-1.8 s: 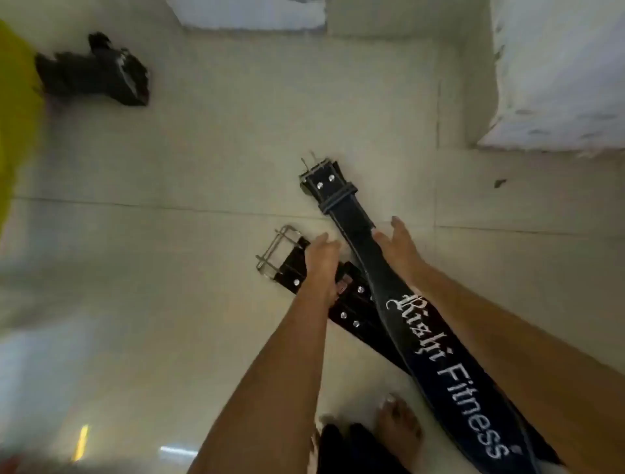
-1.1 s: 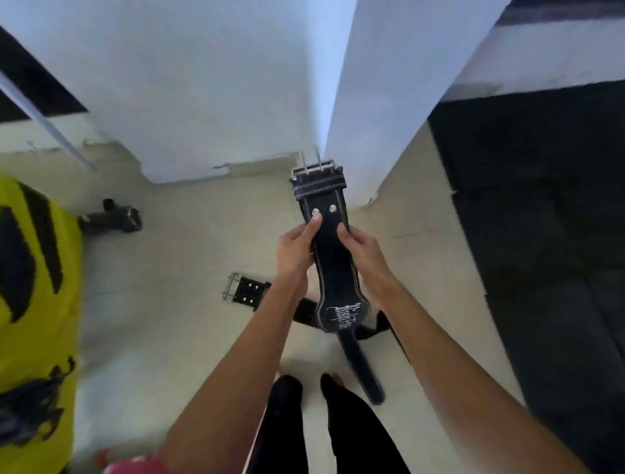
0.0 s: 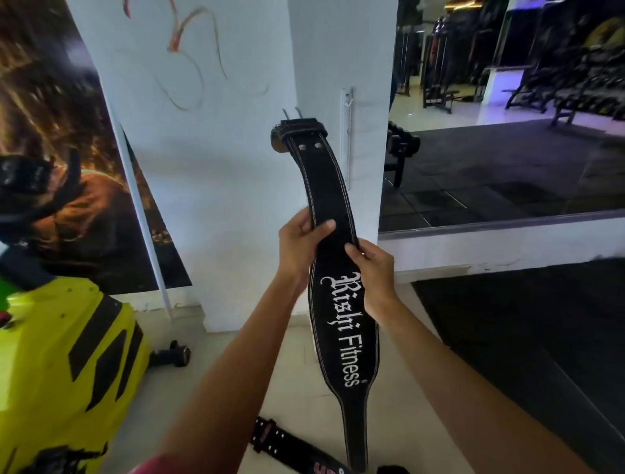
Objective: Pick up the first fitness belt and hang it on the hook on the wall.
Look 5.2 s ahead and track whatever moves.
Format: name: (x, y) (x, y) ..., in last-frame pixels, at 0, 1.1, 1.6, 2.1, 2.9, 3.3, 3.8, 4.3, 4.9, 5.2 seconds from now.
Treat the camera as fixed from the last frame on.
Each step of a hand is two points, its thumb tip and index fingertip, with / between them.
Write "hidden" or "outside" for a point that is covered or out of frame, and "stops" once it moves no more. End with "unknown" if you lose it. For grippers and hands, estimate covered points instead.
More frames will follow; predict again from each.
black Rishi Fitness belt: (346, 318) (350, 283) (351, 298) (354, 300) (368, 339) (354, 355) (341, 341) (368, 338) (358, 336) (347, 324)
left hand: (332, 226)/(333, 209) (333, 202)/(336, 202) (335, 200)/(337, 201) (340, 272)/(341, 267) (345, 234)/(350, 227) (348, 227)/(352, 220) (342, 212)/(347, 201) (347, 138)/(364, 181) (340, 140)/(355, 159) (330, 130)/(345, 152)
right hand: (343, 247)/(338, 240) (366, 297)/(369, 293) (360, 276)/(356, 273) (363, 231)/(359, 228) (381, 217)/(358, 234) (362, 202)/(355, 200) (364, 167)/(356, 167) (367, 161)/(353, 161) (370, 123)/(362, 149) (363, 141)/(371, 130)

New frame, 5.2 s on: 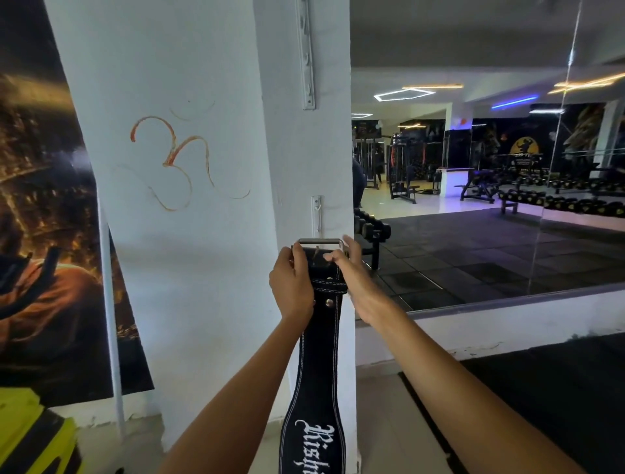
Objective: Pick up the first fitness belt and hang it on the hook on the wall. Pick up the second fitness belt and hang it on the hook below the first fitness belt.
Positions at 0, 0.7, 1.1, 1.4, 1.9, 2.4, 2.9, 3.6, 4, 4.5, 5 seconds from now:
black Rishi Fitness belt: (314, 440) (308, 226) (301, 190) (314, 150) (317, 144) (315, 144) (312, 174) (287, 200) (310, 222) stops
left hand: (294, 243)/(308, 260) (282, 154)/(296, 168) (286, 81)/(298, 101) (291, 48)/(300, 68) (299, 58)/(303, 69) (310, 65)/(308, 68) (311, 113)/(312, 106) (303, 254)/(301, 252) (271, 426)/(274, 424) outside outside
right hand: (323, 252)/(331, 240) (320, 150)/(308, 168) (319, 77)/(315, 100) (322, 43)/(316, 65) (317, 60)/(313, 70) (310, 59)/(314, 70) (314, 113)/(314, 106) (332, 245)/(333, 250) (295, 414)/(290, 423) outside outside

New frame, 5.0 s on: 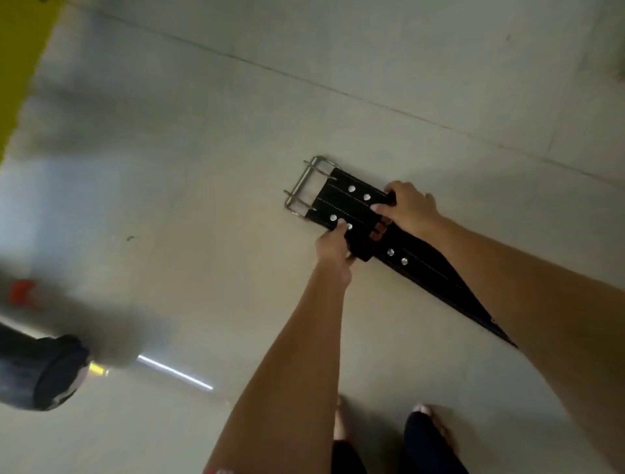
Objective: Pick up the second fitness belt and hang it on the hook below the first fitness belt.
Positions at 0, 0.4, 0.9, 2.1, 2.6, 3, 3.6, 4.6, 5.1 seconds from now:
black USI belt with red logo: (444, 281) outside hidden hidden hidden hidden hidden hidden hidden

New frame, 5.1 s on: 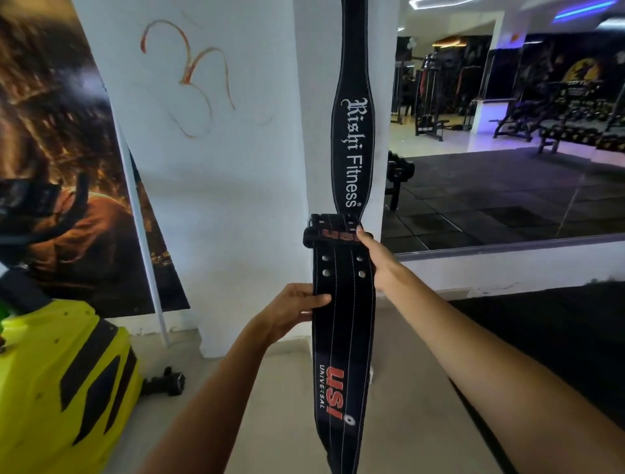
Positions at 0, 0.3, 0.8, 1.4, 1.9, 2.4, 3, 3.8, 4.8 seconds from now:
black USI belt with red logo: (340, 381) (331, 372) (328, 377) (340, 385) (356, 382) (344, 370) (353, 260) (354, 48) (348, 39)
left hand: (330, 294)/(338, 296) (306, 222)/(322, 233) (320, 205)/(335, 214) (312, 197)/(323, 202) (309, 178)/(326, 201) (302, 181)/(319, 208) (318, 97)/(327, 117) outside outside
right hand: (353, 219)/(349, 241) (336, 243)/(331, 248) (351, 208)/(340, 214) (354, 206)/(347, 209) (355, 187)/(343, 197) (356, 192)/(355, 203) (380, 95)/(365, 120) outside outside

